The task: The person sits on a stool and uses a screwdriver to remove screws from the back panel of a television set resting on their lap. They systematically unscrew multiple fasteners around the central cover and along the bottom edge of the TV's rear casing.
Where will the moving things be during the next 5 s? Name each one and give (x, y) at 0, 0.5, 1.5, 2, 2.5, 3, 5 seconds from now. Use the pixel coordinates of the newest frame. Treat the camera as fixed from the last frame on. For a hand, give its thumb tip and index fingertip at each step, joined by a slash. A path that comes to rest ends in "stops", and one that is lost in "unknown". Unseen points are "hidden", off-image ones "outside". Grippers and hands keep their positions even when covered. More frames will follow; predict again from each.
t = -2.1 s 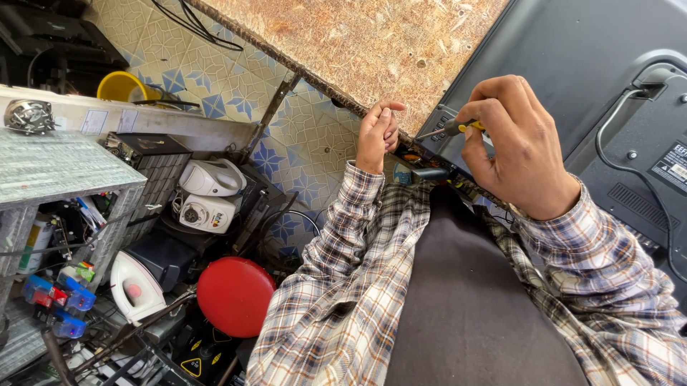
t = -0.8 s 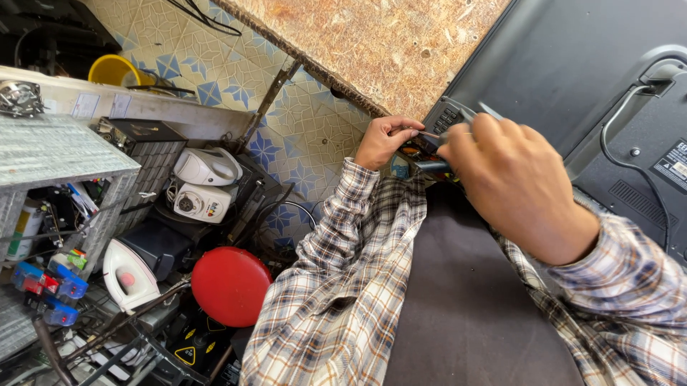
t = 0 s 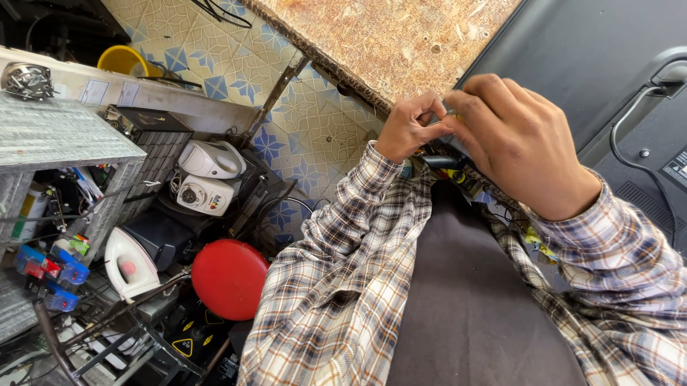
gray and yellow screwdriver: (452, 113) (465, 104) (485, 114) (506, 116) (523, 121) (524, 126) hidden
left hand: (452, 124)/(442, 120) (456, 131)/(454, 112) (422, 129)/(423, 128) (421, 127)/(419, 124) (420, 128)/(419, 124) (421, 124)/(421, 124) (468, 63)/(467, 57)
right hand: (441, 126)/(448, 100) (473, 116)/(456, 95) (506, 114)/(500, 102) (538, 120)/(535, 111) (557, 125)/(557, 116) (558, 130)/(557, 121) unknown

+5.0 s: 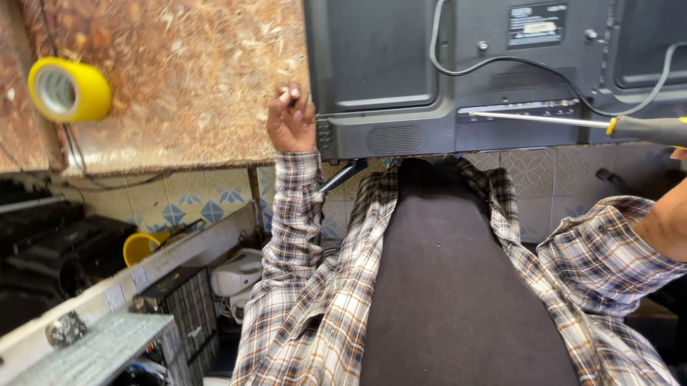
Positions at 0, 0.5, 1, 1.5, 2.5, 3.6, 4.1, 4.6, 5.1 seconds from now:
left hand: (287, 96)/(283, 93) (268, 73)/(274, 98) (442, 132)/(432, 170) outside (660, 101)/(681, 100) outside outside outside outside

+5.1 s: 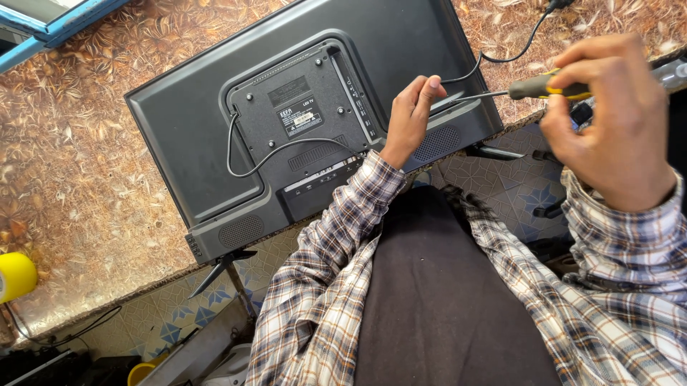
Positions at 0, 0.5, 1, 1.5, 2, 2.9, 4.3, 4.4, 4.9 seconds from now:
gray and yellow screwdriver: (526, 89) (606, 97) (577, 82) (569, 83) (554, 84) (551, 82) (585, 70) (579, 73) (568, 82)
left hand: (435, 79)/(444, 100) (454, 90)/(436, 122) (438, 103)/(449, 94) (432, 97)/(451, 99) (439, 99)/(457, 102) (531, 89)/(539, 83) (480, 66)/(477, 85) (483, 74)/(479, 90) (485, 84)/(483, 94)
right hand: (558, 91)/(565, 78) (679, 99)/outside (607, 79)/(621, 69) (598, 82)/(611, 71) (576, 93)/(561, 63) (557, 63)/(574, 54) (614, 75)/(627, 52) (608, 78)/(618, 54) (593, 87)/(600, 64)

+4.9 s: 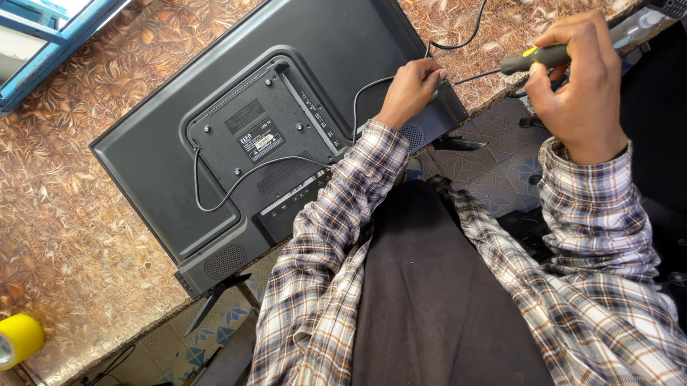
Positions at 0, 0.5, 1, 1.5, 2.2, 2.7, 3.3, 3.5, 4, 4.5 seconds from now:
gray and yellow screwdriver: (515, 65) (513, 64) (504, 69) (498, 58) (505, 61) (552, 61) (569, 93) (543, 99) (524, 107) (521, 108)
left hand: (443, 71)/(444, 81) (442, 69)/(440, 83) (442, 69)/(441, 83) (443, 69)/(441, 83) (442, 70)/(442, 83) (435, 46)/(447, 77) (397, 73)/(397, 103) (397, 80)/(420, 86) (396, 83)/(413, 82) (397, 83)/(414, 81)
right hand: (542, 66)/(543, 43) (540, 61)/(545, 40) (534, 69)/(529, 55) (543, 57)/(515, 34) (538, 55)/(531, 35) (613, 61)/(620, 47) (623, 78)/(627, 74) (582, 84)/(589, 81) (550, 104)/(555, 100) (548, 107)/(550, 103)

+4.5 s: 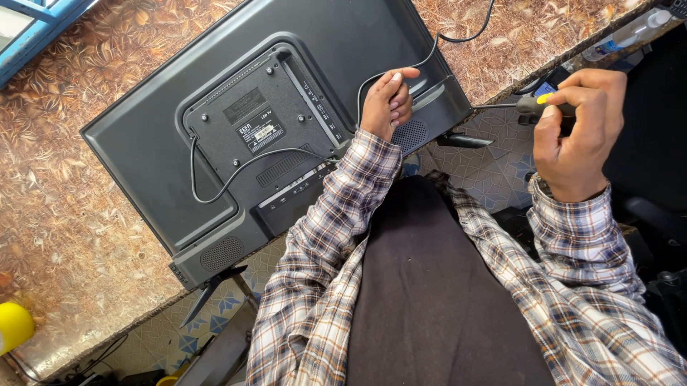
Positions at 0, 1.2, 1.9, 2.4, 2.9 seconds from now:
gray and yellow screwdriver: (528, 105) (519, 105) (525, 93) (530, 85) (527, 84)
left hand: (400, 74)/(417, 73) (400, 73)/(418, 74) (495, 84)/(500, 86) (511, 105)/(493, 97) (517, 111)/(491, 92)
right hand: (556, 105)/(558, 100) (545, 116)/(515, 100) (577, 107)/(534, 84) (514, 102)/(552, 43) (548, 77)/(550, 51)

